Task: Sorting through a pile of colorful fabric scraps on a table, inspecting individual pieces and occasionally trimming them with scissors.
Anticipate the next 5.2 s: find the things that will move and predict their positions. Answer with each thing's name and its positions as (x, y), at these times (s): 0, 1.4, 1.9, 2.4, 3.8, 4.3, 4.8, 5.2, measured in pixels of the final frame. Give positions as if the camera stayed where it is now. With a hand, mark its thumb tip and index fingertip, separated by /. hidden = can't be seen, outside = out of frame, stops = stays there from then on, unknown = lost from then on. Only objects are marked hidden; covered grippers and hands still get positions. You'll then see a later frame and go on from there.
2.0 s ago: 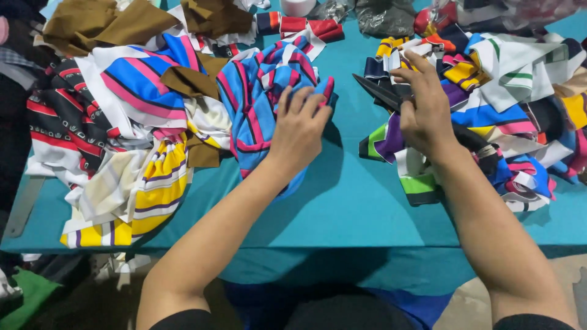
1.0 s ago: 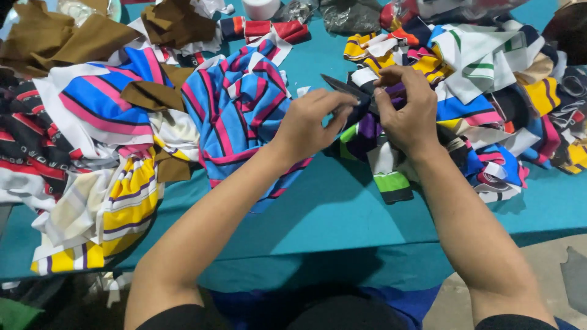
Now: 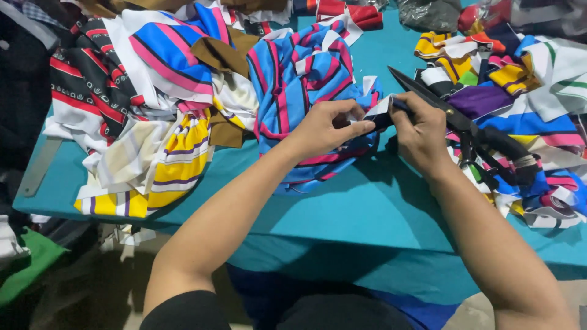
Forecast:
navy fabric strip with white edge: (382, 112) (392, 94) (416, 96) (417, 90) (433, 115) (442, 62) (409, 42) (348, 115)
left hand: (370, 124)/(363, 123) (344, 80)/(333, 50) (368, 106)/(369, 99) (378, 111)/(386, 107) (408, 79)/(439, 50) (447, 28)/outside unknown
right hand: (393, 104)/(383, 108) (443, 76)/(429, 83) (469, 82)/(449, 91) (456, 69)/(471, 67) (429, 77)/(420, 57) (420, 84)/(415, 54) (406, 100)/(400, 105) (382, 130)/(389, 143)

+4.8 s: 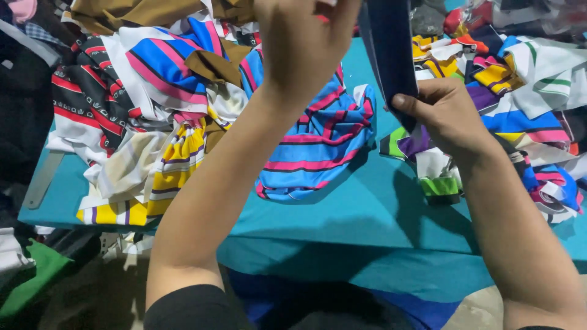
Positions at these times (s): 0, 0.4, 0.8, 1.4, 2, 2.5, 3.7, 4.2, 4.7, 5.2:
navy fabric strip with white edge: (390, 46) (336, 119) (364, 133) (352, 134) (356, 120) (363, 119) (365, 102) (367, 108) (362, 101) (353, 109)
right hand: (393, 101)/(388, 106) (372, 131)/(380, 144) (377, 152)/(375, 153) (407, 154)/(419, 130) (423, 104)/(413, 87) (375, 124)/(376, 114) (429, 90)/(430, 95) (433, 100)/(437, 102) (434, 96)/(439, 97) (401, 88)/(402, 85)

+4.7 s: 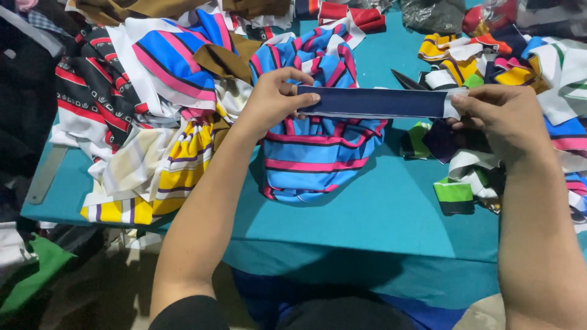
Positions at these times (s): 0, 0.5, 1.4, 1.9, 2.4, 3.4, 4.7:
navy fabric strip with white edge: (376, 103) (367, 111) (325, 111) (353, 111) (376, 129) (377, 128) (375, 123)
left hand: (318, 98)/(312, 87) (333, 99)/(326, 103) (332, 92)/(329, 104) (338, 114)/(337, 107) (350, 130)/(360, 126) (352, 125)/(359, 126) (348, 114)/(363, 110)
right hand: (451, 99)/(456, 100) (418, 90)/(419, 87) (336, 108)/(331, 100) (382, 122)/(377, 94) (389, 146)/(408, 110) (432, 127)/(410, 93) (398, 125)/(391, 115)

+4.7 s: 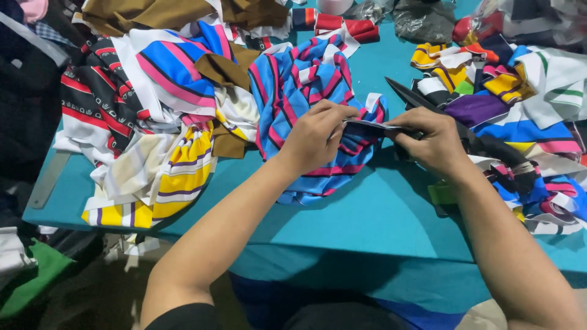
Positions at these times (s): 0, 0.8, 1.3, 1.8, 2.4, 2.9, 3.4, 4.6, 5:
navy fabric strip with white edge: (369, 128) (390, 127) (381, 131) (369, 137) (366, 146) (366, 147) (367, 149) (374, 124) (372, 121)
left hand: (342, 120)/(357, 116) (361, 142)/(371, 138) (362, 138)/(374, 132) (357, 133)/(365, 130) (361, 137)/(366, 134) (358, 139)/(365, 137) (358, 141)/(368, 140) (364, 129)/(366, 122) (365, 121)/(366, 118)
right hand: (391, 130)/(384, 120) (407, 107)/(410, 105) (382, 129)/(387, 117) (367, 137)/(372, 126) (427, 181)/(431, 142) (370, 280)/(363, 275) (398, 180)/(394, 161) (373, 125)/(375, 118) (373, 123)/(371, 119)

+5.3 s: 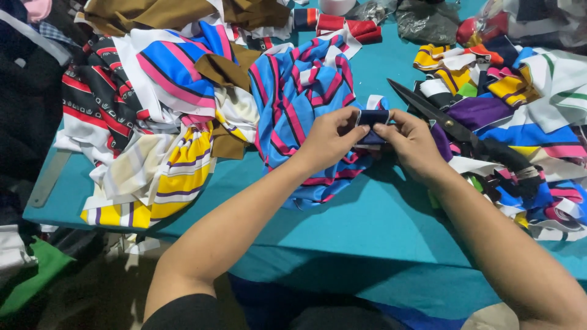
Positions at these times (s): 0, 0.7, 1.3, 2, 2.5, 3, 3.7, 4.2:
navy fabric strip with white edge: (372, 123) (372, 135) (401, 107) (459, 120) hidden hidden (431, 111) hidden
left hand: (368, 127)/(369, 123) (366, 128)/(370, 115) (405, 107)/(396, 111) (458, 124)/(452, 121) (447, 142)/(458, 120) (445, 135)/(453, 127) (429, 115)/(437, 103) (406, 161)/(414, 145)
right hand: (376, 126)/(369, 121) (387, 135)/(374, 122) (401, 108)/(401, 98) (465, 127)/(462, 114) outside outside (432, 126)/(438, 110) (436, 121)/(440, 107)

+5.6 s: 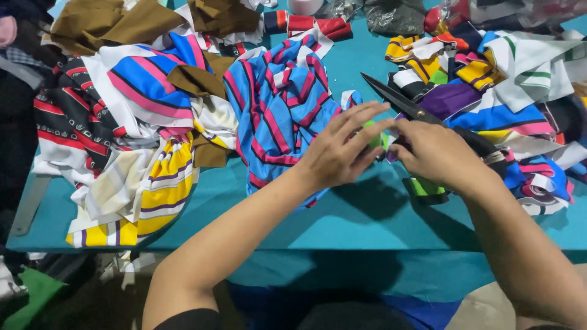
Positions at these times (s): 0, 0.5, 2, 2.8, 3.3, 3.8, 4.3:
small purple fabric scrap: (393, 152) hidden (360, 126) (358, 123) hidden hidden hidden
left hand: (386, 151)/(399, 124) (368, 130)/(388, 104) (356, 132)/(369, 108) (355, 132)/(366, 109) (352, 139)/(365, 122) (373, 179)/(386, 157) (352, 150)/(364, 132)
right hand: (395, 150)/(394, 137) (373, 123)/(372, 103) (367, 123)/(358, 118) (365, 121)/(358, 120) (372, 126)/(371, 116) (387, 114)/(386, 104) (381, 121)/(382, 106)

